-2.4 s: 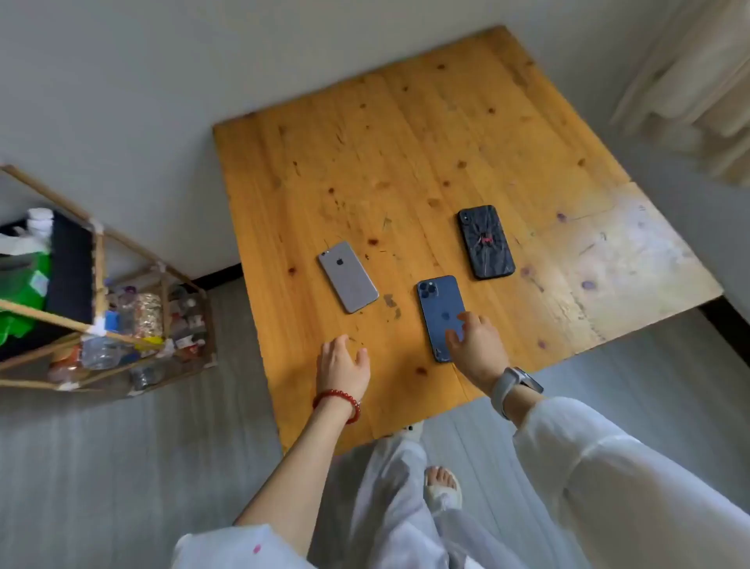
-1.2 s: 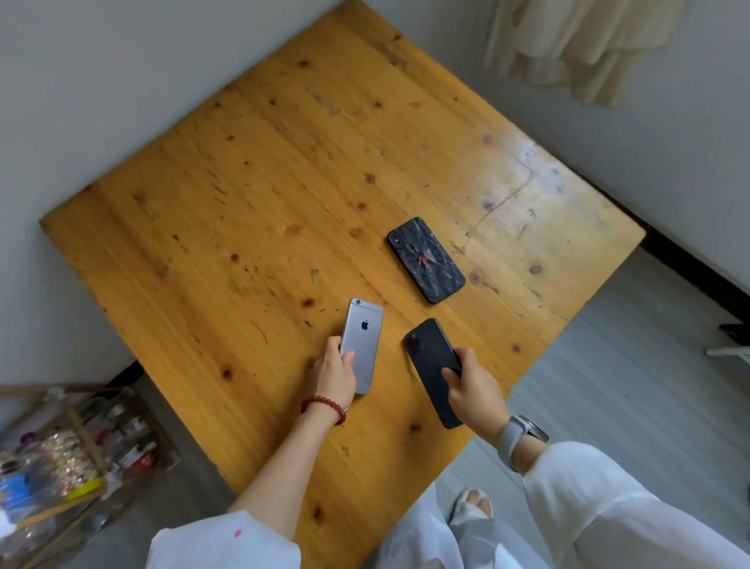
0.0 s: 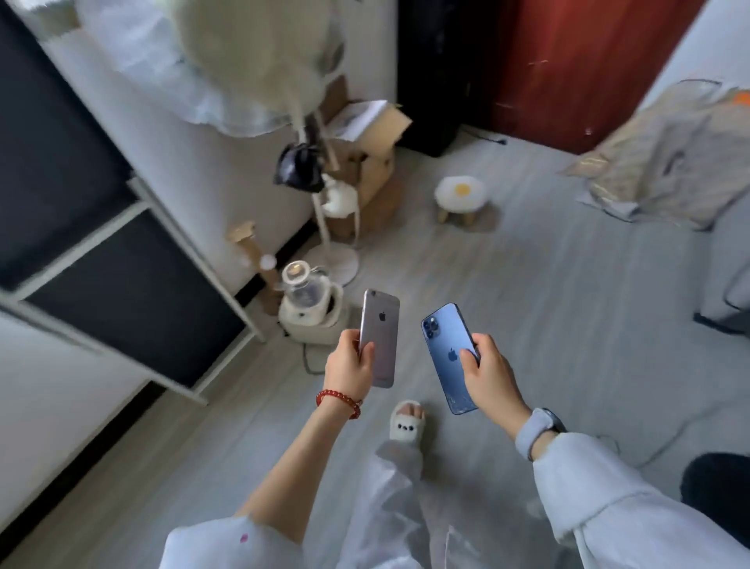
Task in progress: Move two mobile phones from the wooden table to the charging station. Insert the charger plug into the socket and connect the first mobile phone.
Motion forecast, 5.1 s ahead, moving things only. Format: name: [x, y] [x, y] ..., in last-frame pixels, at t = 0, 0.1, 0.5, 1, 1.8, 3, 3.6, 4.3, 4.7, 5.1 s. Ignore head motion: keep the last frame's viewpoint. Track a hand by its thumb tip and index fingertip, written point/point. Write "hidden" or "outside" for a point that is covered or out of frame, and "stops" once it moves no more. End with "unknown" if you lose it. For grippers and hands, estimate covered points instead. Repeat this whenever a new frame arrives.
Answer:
silver iPhone: [379, 338] [410, 290] [528, 168] [688, 104] outside outside stops
blue iPhone: [452, 358] [475, 314] [572, 211] [727, 146] outside outside stops
white charger with cable: hidden hidden hidden [716, 97] [716, 97] [716, 97] [716, 97] outside outside outside
left hand: [367, 343]/[363, 341] [399, 297]/[393, 296] [513, 175]/[508, 176] [673, 112]/[667, 115] outside/[748, 54] outside/[740, 122] [702, 103]/[699, 102] [738, 71]/[735, 74] [738, 74]/[741, 76] [745, 71]/[745, 76]
right hand: [467, 348]/[466, 343] [489, 304]/[489, 303] [588, 202]/[589, 206] [743, 136]/[744, 143] outside outside outside/[748, 103] [749, 81]/outside outside outside

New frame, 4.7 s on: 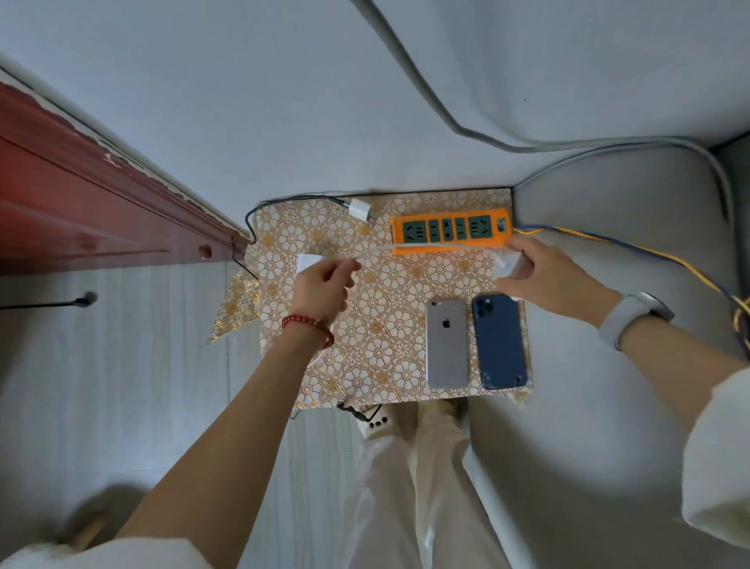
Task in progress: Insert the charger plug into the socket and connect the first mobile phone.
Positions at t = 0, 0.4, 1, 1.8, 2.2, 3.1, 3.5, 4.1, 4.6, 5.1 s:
white charger with cable: [507, 264] [503, 223] [490, 215] [490, 216] [482, 222] [481, 221] [480, 222] [491, 230] stops
left hand: [352, 265]/[362, 271] [369, 231]/[376, 236] [384, 218]/[389, 224] [385, 214]/[388, 219] [376, 212]/[382, 219] [380, 279]/[375, 277] [339, 356]/[347, 357] [333, 303]/[339, 299] [327, 379]/[332, 363] [317, 333]/[329, 333]
right hand: [493, 283]/[498, 249] [496, 243]/[492, 212] [497, 228]/[482, 194] [496, 231]/[482, 195] [484, 234]/[474, 203] [479, 226]/[470, 198] [476, 321]/[466, 309] [312, 372]/[304, 354] [362, 332]/[355, 345] [406, 333]/[389, 320]

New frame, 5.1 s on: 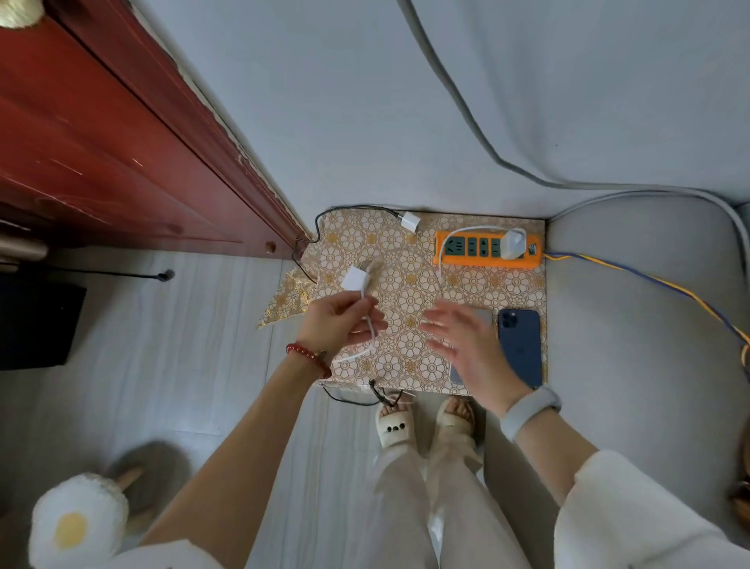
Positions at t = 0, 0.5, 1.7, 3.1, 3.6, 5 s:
left hand: [369, 302]/[379, 303] [366, 284]/[383, 284] [336, 284]/[350, 281] [359, 314]/[373, 321] [463, 371]/[465, 374] [461, 383]/[467, 347]
right hand: [438, 313]/[426, 302] [438, 300]/[431, 298] [470, 356]/[477, 373] [536, 346]/[538, 360] [523, 352]/[526, 348] [531, 345]/[539, 324]

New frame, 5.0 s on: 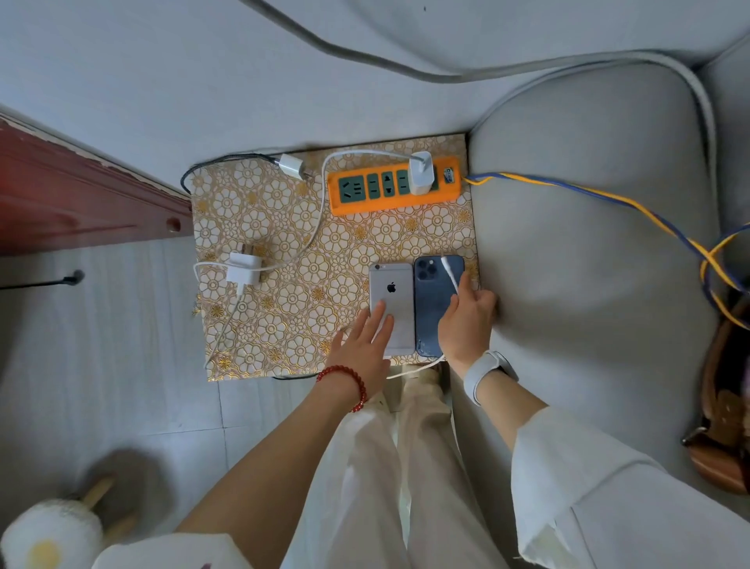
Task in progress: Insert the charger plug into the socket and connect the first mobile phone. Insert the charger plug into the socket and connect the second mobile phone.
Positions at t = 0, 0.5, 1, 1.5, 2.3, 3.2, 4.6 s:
blue iPhone: [438, 305] [433, 314] [348, 283] [340, 277] [341, 283] [455, 302] [437, 297]
white charger with cable: [421, 172] [419, 173] [420, 172] [420, 172] [420, 171] [418, 173] [405, 173]
left hand: [386, 354]/[389, 311] [402, 319]/[396, 304] [335, 296]/[344, 295] [326, 289]/[335, 284] [330, 296]/[340, 294] [435, 308]/[435, 304] [218, 324]/[230, 316]
right hand: [458, 297]/[468, 269] [457, 298]/[462, 268] [440, 323]/[420, 327] [392, 327]/[387, 346] [386, 335]/[390, 357] [525, 317]/[514, 286] [270, 259]/[254, 233]

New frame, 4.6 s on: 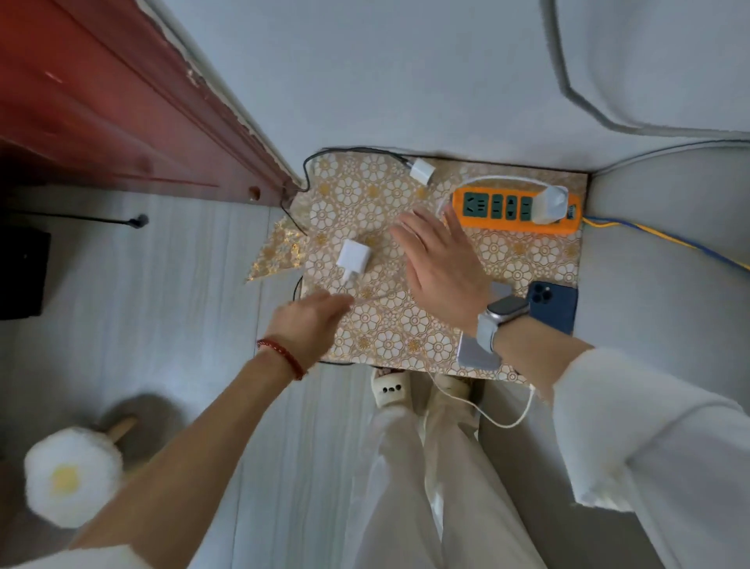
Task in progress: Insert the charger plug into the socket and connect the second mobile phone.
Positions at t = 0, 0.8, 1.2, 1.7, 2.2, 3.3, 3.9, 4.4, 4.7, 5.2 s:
white charger with cable: [354, 257] [354, 257] [369, 270] [428, 228] [516, 191] [521, 202] [520, 202] [524, 205] [528, 212] [533, 218]
left hand: [342, 306]/[349, 300] [348, 310]/[327, 285] [342, 279]/[349, 278] [389, 227]/[395, 219] [414, 191]/[414, 194] [437, 163]/[435, 167] [365, 288]/[366, 286] [329, 314]/[335, 316] [334, 286]/[345, 288] [376, 397]/[390, 413]
right hand: [411, 257]/[398, 229] [472, 348]/[462, 342] [417, 295]/[401, 257] [422, 252]/[414, 213] [511, 208]/[513, 178] [524, 204]/[521, 183] [543, 229]/[549, 196] [422, 363]/[409, 338] [337, 400]/[322, 389] [514, 285]/[477, 288]

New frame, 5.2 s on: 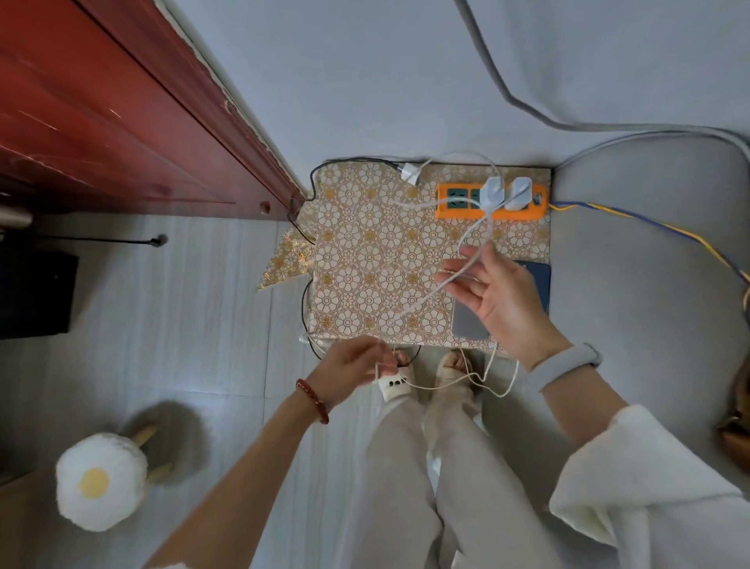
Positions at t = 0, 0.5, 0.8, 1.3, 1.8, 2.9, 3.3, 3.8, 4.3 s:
silver iPhone: [470, 309] [470, 309] [470, 309] [470, 309] [472, 296] [428, 281] [423, 283] [426, 282] [440, 298]
white charger with cable: [492, 194] [497, 193] [497, 193] [499, 192] [495, 191] [514, 191] [513, 191] [513, 190] [507, 191]
left hand: [381, 348]/[393, 358] [320, 290]/[334, 289] [325, 326]/[339, 327] [399, 349]/[398, 364] [452, 306]/[448, 301] [420, 285]/[425, 287] [417, 287]/[424, 286] [420, 285]/[427, 285] [433, 300]/[435, 301]
right hand: [480, 243]/[454, 250] [421, 375]/[429, 399] [502, 345]/[498, 346] [516, 319]/[503, 313] [490, 298]/[486, 305] [466, 320]/[464, 336] [464, 317]/[466, 331] [464, 319]/[456, 326] [471, 345]/[459, 357]

